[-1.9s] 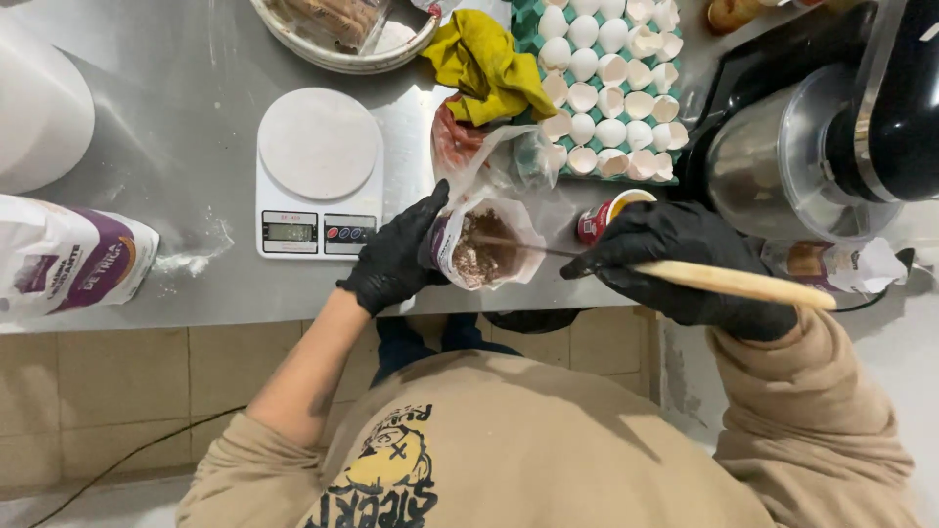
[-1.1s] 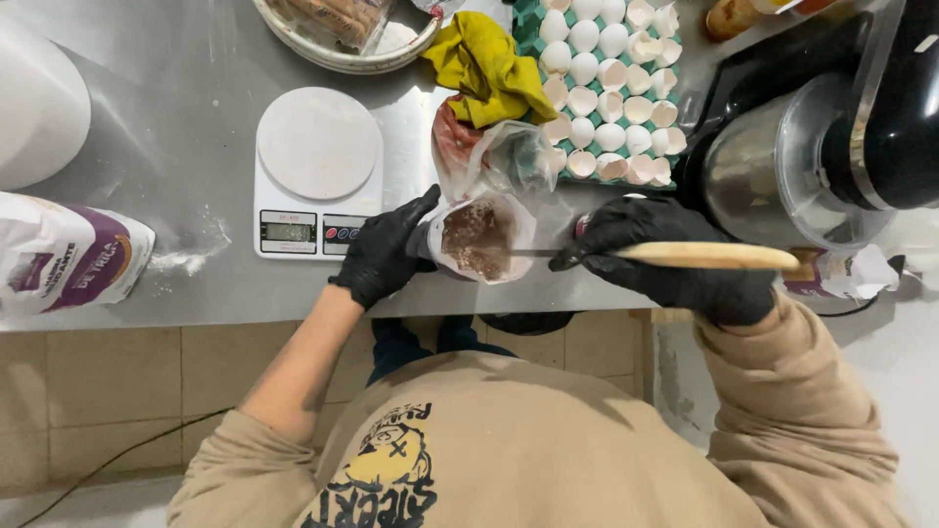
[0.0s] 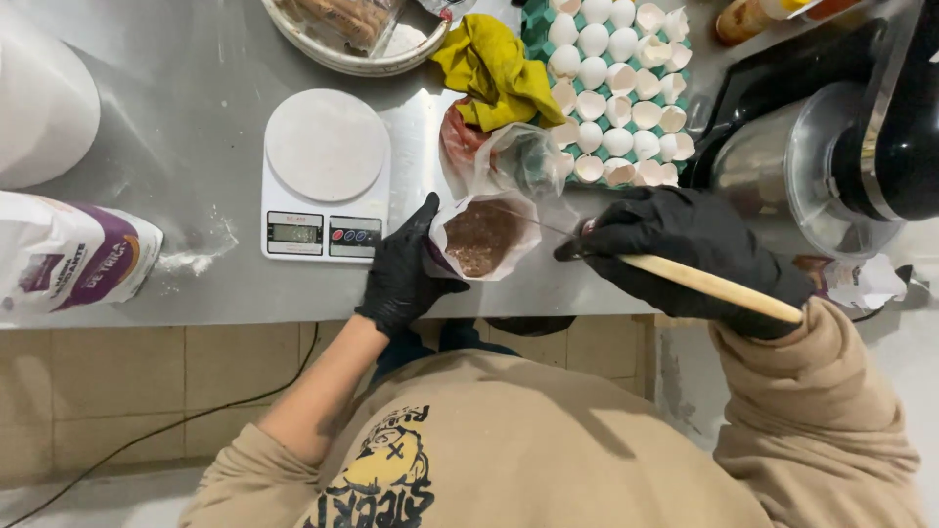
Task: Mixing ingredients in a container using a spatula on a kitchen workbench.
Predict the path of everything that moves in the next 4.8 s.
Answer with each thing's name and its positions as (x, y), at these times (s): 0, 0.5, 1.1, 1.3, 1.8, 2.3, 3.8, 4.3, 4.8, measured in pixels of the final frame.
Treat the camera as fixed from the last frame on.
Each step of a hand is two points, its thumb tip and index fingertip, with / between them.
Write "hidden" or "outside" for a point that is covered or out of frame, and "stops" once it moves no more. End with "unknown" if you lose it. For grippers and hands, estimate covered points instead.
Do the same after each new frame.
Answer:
metal spatula with wooden handle: (631, 260) (595, 185) (604, 235) (573, 208) (618, 215) (582, 223) (584, 234) (621, 228) (589, 231)
open white and purple paper bag of cocoa and flour mix: (483, 236) (483, 240) (482, 232) (480, 230) (483, 235) (486, 235) (490, 253) stops
left hand: (464, 284)/(434, 197) (455, 246)/(444, 196) (462, 283)/(427, 197) (460, 258)/(428, 193) (450, 242)/(450, 186) (464, 259)/(456, 195) (466, 269)/(445, 208) (472, 266)/(449, 215) (487, 278)/(460, 208)
right hand: (597, 258)/(577, 245) (566, 216)/(550, 207) (576, 243)/(561, 229) (565, 227)/(542, 210) (597, 242)/(586, 237) (568, 238)/(545, 225) (554, 233)/(557, 231) (593, 216)/(572, 225) (553, 233)/(553, 242)

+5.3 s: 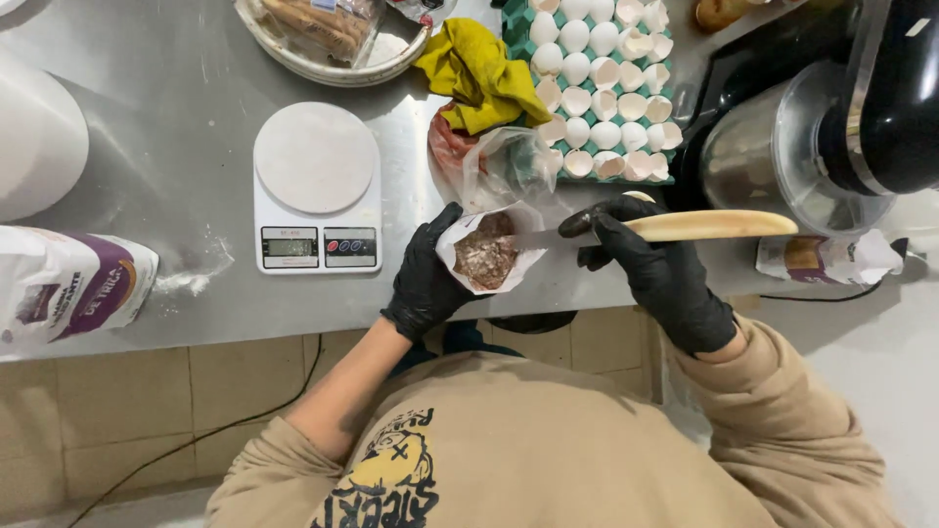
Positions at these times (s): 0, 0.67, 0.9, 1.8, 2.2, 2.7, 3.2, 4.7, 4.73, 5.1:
metal spatula with wooden handle: (634, 230) (572, 248) (609, 238) (642, 260) (574, 260) (639, 268) (598, 252) (632, 267) (645, 270) (575, 247)
left hand: (500, 270)/(489, 224) (498, 274)/(480, 218) (497, 282)/(480, 223) (480, 273)/(441, 206) (476, 269)/(448, 210) (480, 271)/(446, 206) (484, 267)/(451, 207) (481, 272)/(440, 207) (480, 270)/(440, 208) (483, 279)/(439, 207)
right hand: (603, 223)/(583, 222) (533, 256)/(527, 243) (568, 238)/(557, 238) (598, 250)/(580, 248) (555, 276)/(538, 260) (586, 266)/(581, 250) (562, 249)/(553, 244) (588, 266)/(571, 254) (596, 268)/(579, 254) (557, 248)/(545, 240)

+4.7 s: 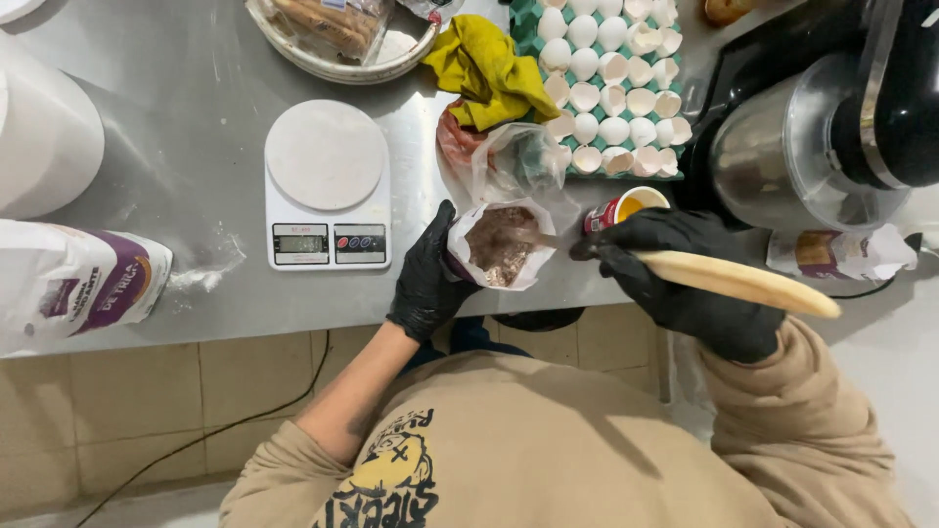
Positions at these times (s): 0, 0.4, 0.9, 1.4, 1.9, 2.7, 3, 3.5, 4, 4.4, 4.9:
metal spatula with wooden handle: (654, 264) (584, 242) (629, 261) (609, 237) (630, 246) (644, 266) (621, 233) (600, 241) (626, 241) (596, 224) (650, 262)
left hand: (487, 268)/(447, 206) (490, 277)/(446, 205) (487, 272)/(446, 206) (483, 262)/(453, 206) (486, 271)/(463, 211) (474, 281)/(433, 201) (482, 292)/(477, 189) (496, 266)/(477, 221) (466, 289)/(469, 198) (489, 289)/(465, 218) (470, 292)/(444, 194)
right hand: (605, 263)/(588, 249) (565, 244)/(553, 236) (582, 268)/(563, 260) (572, 256)/(554, 243) (598, 245)/(587, 243) (598, 252)/(588, 251) (584, 232)/(576, 231) (563, 237)/(547, 240) (589, 237)/(584, 234) (562, 225)/(546, 230) (600, 259)/(591, 245)

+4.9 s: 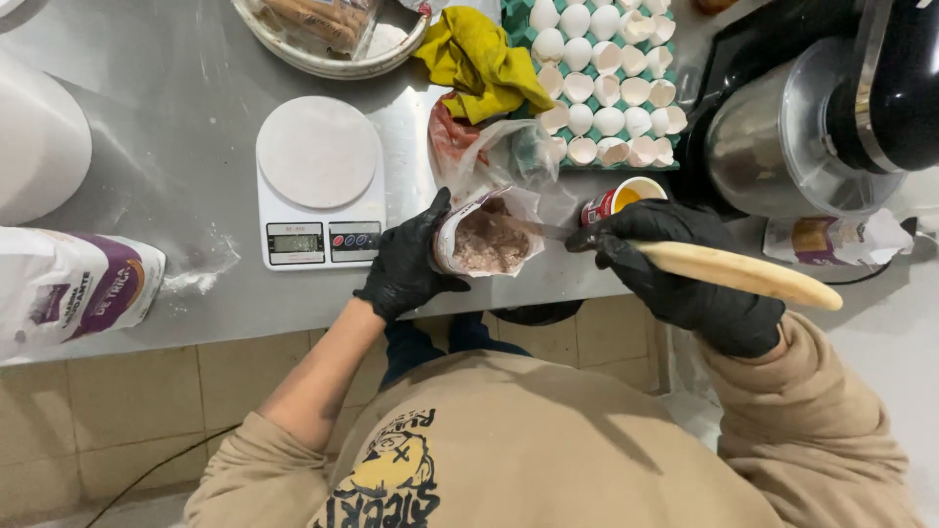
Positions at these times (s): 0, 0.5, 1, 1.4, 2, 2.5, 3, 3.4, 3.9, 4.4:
metal spatula with wooden handle: (650, 254) (590, 213) (631, 242) (609, 222) (596, 234) (610, 246) (603, 230) (624, 256) (605, 214) (592, 251)
left hand: (468, 288)/(440, 190) (487, 270)/(462, 209) (486, 272)/(451, 205) (477, 291)/(457, 199) (500, 296)/(442, 220) (463, 299)/(463, 192) (485, 289)/(464, 207) (483, 297)/(425, 208) (462, 287)/(480, 198) (478, 269)/(451, 207)
right hand: (599, 251)/(590, 238) (555, 214)/(543, 216) (594, 239)/(574, 242) (575, 220)/(566, 215) (567, 229)/(544, 233) (575, 246)/(567, 232) (572, 225)/(553, 231) (588, 246)/(571, 242) (569, 234)/(554, 224) (564, 245)/(541, 246)

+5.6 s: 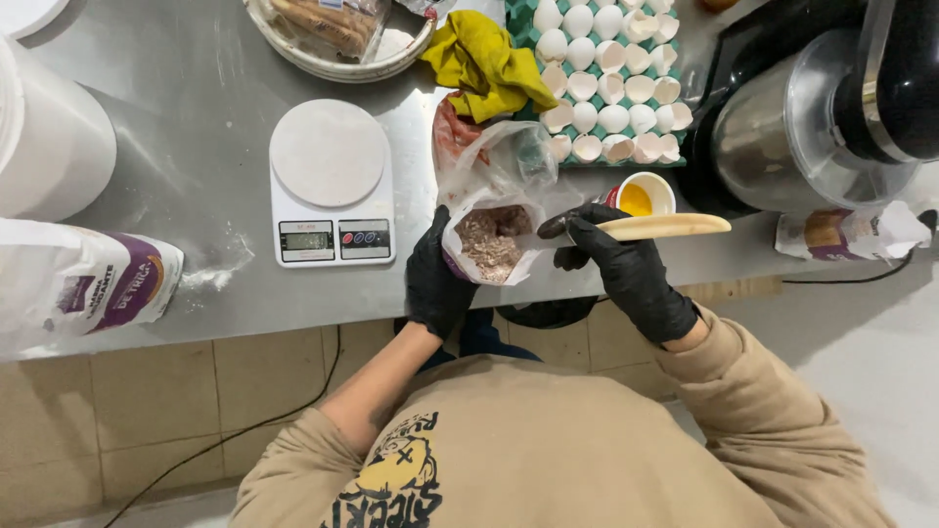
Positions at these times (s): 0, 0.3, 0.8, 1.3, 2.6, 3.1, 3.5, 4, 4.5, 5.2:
metal spatula with wooden handle: (607, 230) (626, 229) (584, 221) (621, 218) (594, 215) (651, 205) (585, 242) (595, 223) (644, 203) (564, 216)
left hand: (493, 256)/(457, 208) (494, 285)/(458, 202) (484, 281)/(458, 202) (485, 258)/(466, 216) (482, 255)/(462, 203) (486, 262)/(465, 208) (484, 273)/(455, 201) (477, 250)/(454, 202) (474, 258)/(454, 215) (455, 263)/(448, 209)
right hand: (577, 224)/(555, 232) (594, 218)/(572, 223) (551, 235)/(546, 235) (589, 215)/(568, 224) (566, 215)/(548, 219) (617, 200)/(592, 206) (558, 235)/(542, 228) (559, 224)/(538, 235) (619, 197)/(606, 197) (541, 228)/(525, 223)

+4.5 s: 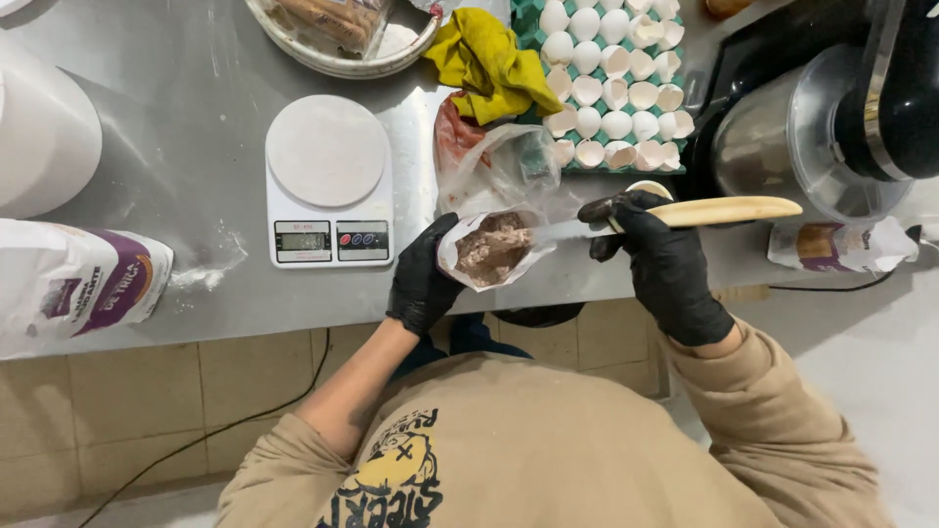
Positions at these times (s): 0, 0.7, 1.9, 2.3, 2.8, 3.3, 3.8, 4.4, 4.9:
metal spatula with wooden handle: (651, 217) (573, 230) (558, 274) (608, 310) (539, 269) (578, 297) (542, 286) (563, 299) (565, 294)
left hand: (474, 264)/(455, 220) (455, 269)/(450, 215) (462, 198)/(494, 217) (442, 205)/(483, 218) (443, 218)/(471, 223) (442, 215)/(474, 219) (442, 214)/(472, 218) (432, 213)/(470, 211) (442, 210)/(471, 212)
right hand: (626, 211)/(612, 209) (549, 241)/(532, 235) (541, 270)/(537, 260) (579, 300)/(537, 296) (524, 267)/(503, 260) (566, 304)/(527, 295) (531, 273)/(498, 266) (542, 304)/(517, 292) (553, 278)/(514, 271)

